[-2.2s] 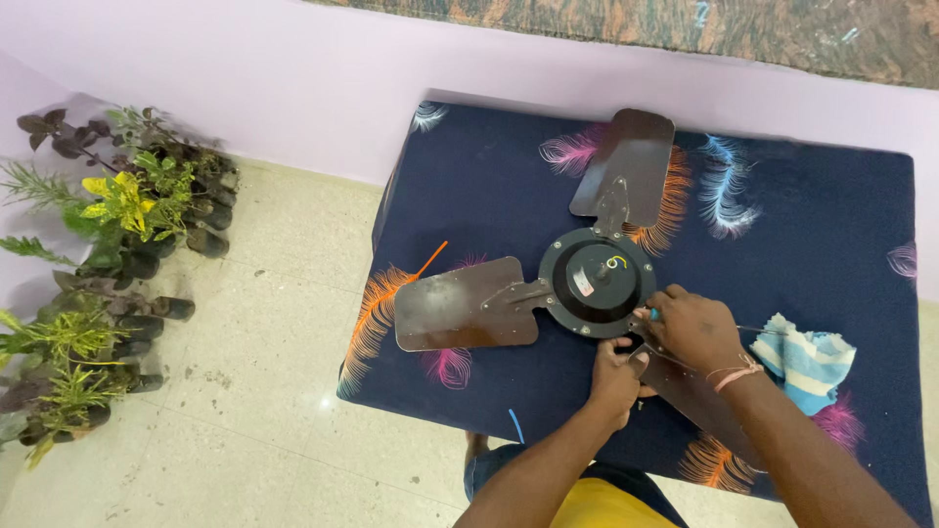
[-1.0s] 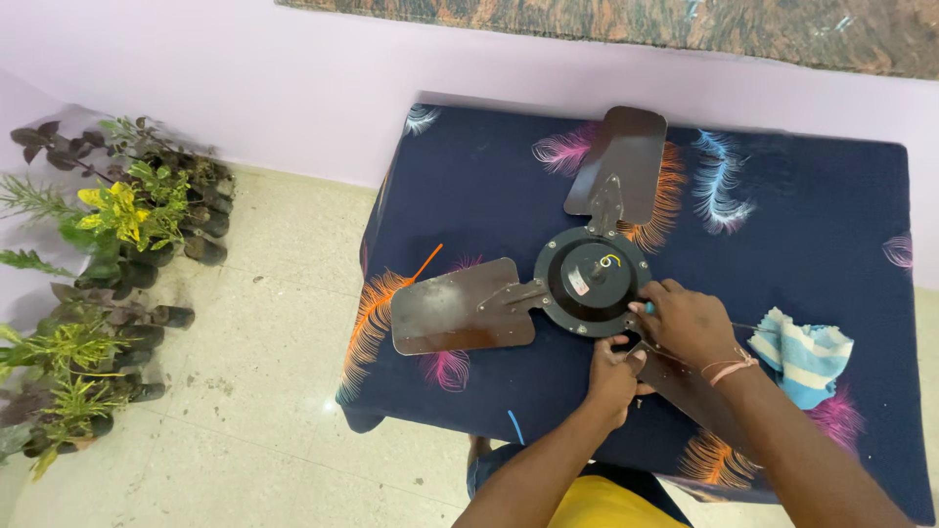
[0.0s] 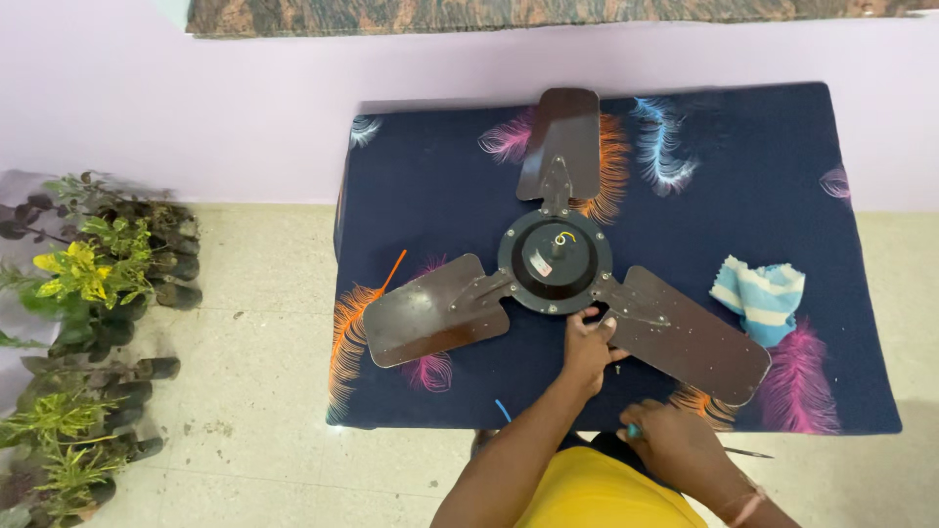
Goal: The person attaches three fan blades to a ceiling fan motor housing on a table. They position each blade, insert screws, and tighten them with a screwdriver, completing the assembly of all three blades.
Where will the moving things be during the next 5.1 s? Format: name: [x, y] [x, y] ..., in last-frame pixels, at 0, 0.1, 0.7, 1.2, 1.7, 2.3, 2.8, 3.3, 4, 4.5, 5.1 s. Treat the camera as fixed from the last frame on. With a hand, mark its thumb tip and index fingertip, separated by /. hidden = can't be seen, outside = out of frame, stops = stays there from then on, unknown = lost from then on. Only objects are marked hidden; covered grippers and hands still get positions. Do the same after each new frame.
teal-handled screwdriver: [684, 441] [672, 431] [647, 418] [683, 372] [645, 301] [639, 293] [634, 295] [638, 295] [654, 236] [631, 255] [624, 256]
right hand: [620, 433]/[623, 420] [620, 409]/[621, 393] [620, 394]/[613, 374] [633, 361]/[629, 341] [606, 301]/[598, 286] [608, 303]/[602, 288] [609, 312]/[598, 287] [601, 299]/[605, 287] [655, 236]/[670, 209] [632, 255]/[647, 233] [624, 253]/[639, 229]

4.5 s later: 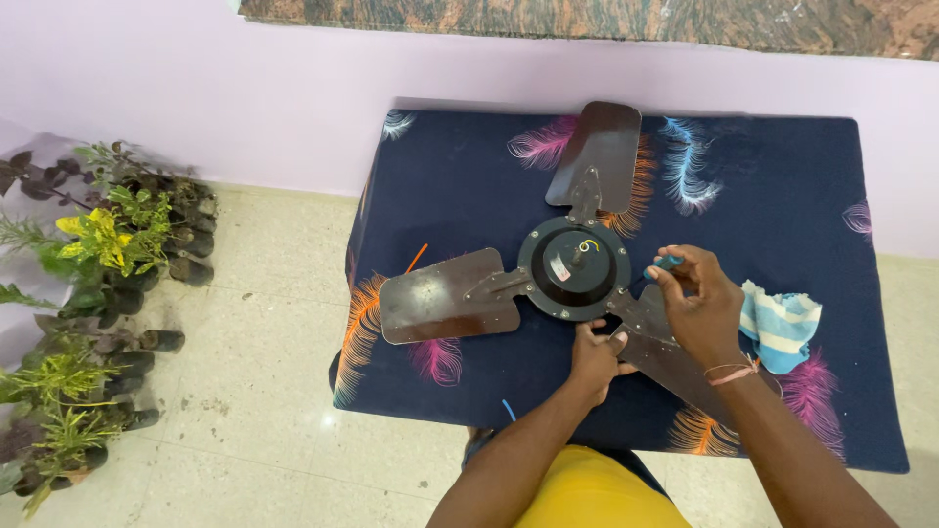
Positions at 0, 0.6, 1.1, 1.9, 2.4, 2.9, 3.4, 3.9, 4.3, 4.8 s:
teal-handled screwdriver: [654, 271] [648, 271] [640, 274] [639, 276] [644, 281] [632, 294] stops
right hand: [655, 271]/[672, 251] [648, 267]/[665, 245] [645, 265]/[654, 250] [641, 274]/[651, 255] [650, 286]/[659, 260] [640, 303]/[647, 280] [632, 304]/[640, 278] [623, 294]/[636, 275] [624, 297]/[631, 278] [628, 293]/[640, 278]

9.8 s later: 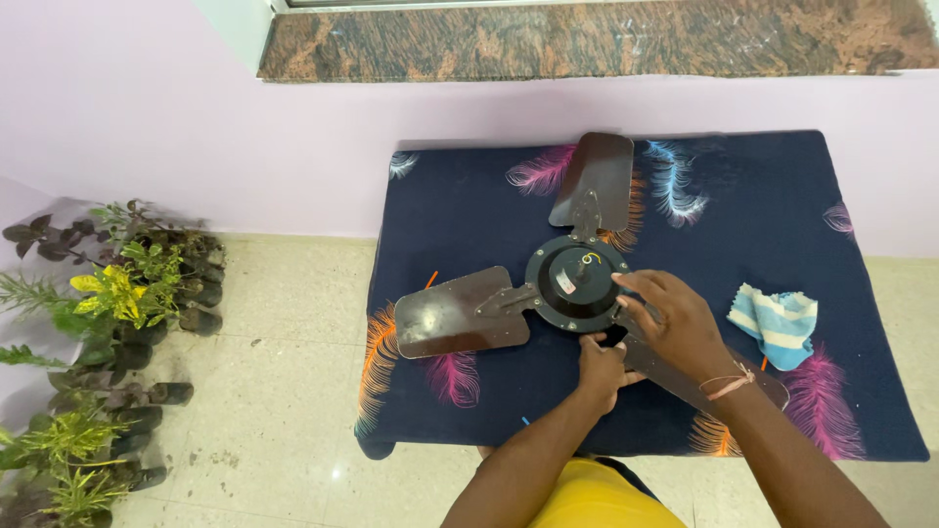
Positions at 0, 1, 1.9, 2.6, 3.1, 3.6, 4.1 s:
teal-handled screwdriver: [627, 296] [644, 282] [641, 284] [643, 283] [636, 278] stops
right hand: [622, 302]/[619, 274] [640, 287]/[648, 262] [641, 282]/[648, 256] [628, 288]/[644, 265] [633, 276]/[638, 252] [634, 278]/[639, 255] [634, 279]/[628, 252]

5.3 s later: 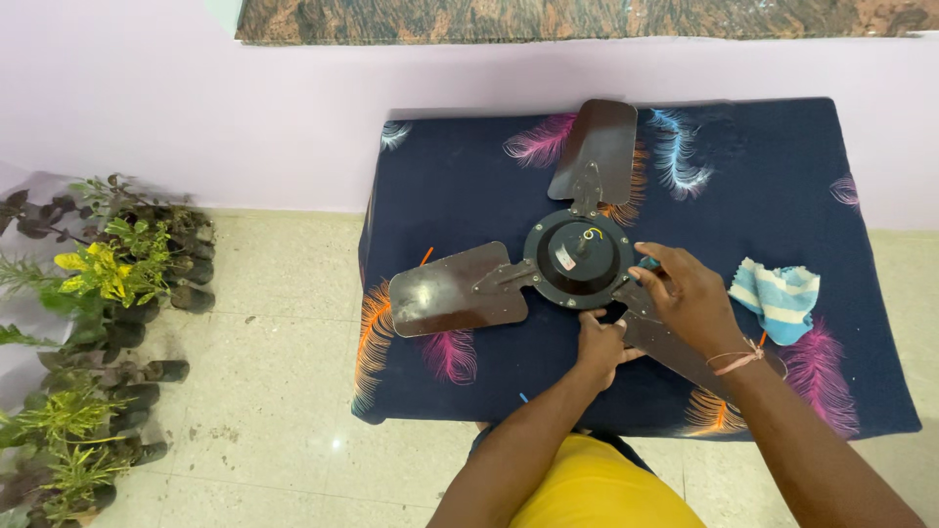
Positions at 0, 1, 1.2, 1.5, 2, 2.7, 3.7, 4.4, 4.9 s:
teal-handled screwdriver: [643, 268] [642, 271] [641, 266] [641, 272] [638, 263] [652, 257] stops
left hand: [623, 323]/[605, 309] [622, 324]/[605, 310] [623, 325]/[606, 311] [623, 324]/[606, 309] [634, 331]/[639, 319] [645, 332]/[632, 313] [589, 310]/[543, 250] stops
right hand: [635, 276]/[642, 245] [631, 278]/[645, 249] [638, 267]/[644, 239] [641, 268]/[644, 244] [641, 271]/[637, 237] [653, 263]/[650, 229] [647, 254]/[652, 228] [642, 255]/[648, 235] [643, 258]/[657, 244]

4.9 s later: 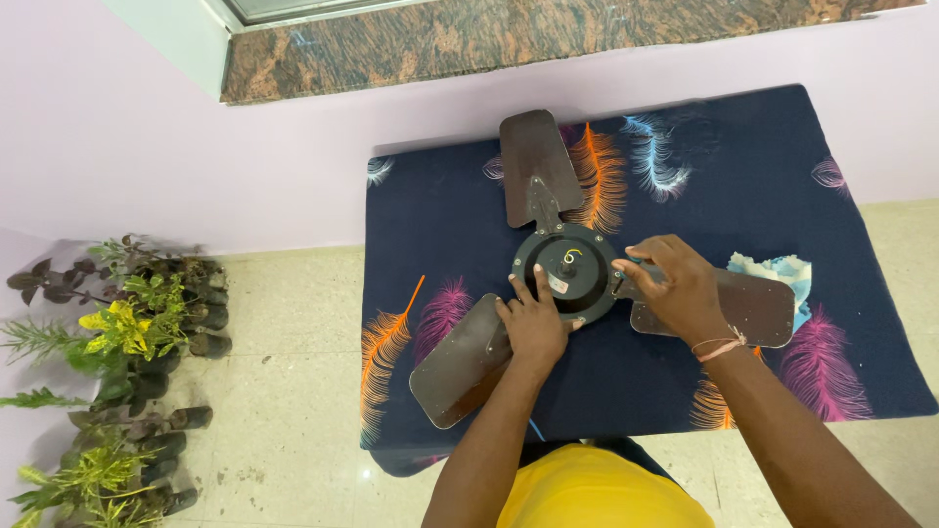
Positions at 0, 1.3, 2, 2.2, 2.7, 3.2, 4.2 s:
right hand: [620, 266]/[632, 251] [621, 270]/[626, 249] [622, 271]/[626, 247] [625, 269]/[620, 236] [619, 270]/[618, 246] [615, 269]/[613, 244] [618, 264]/[621, 243]

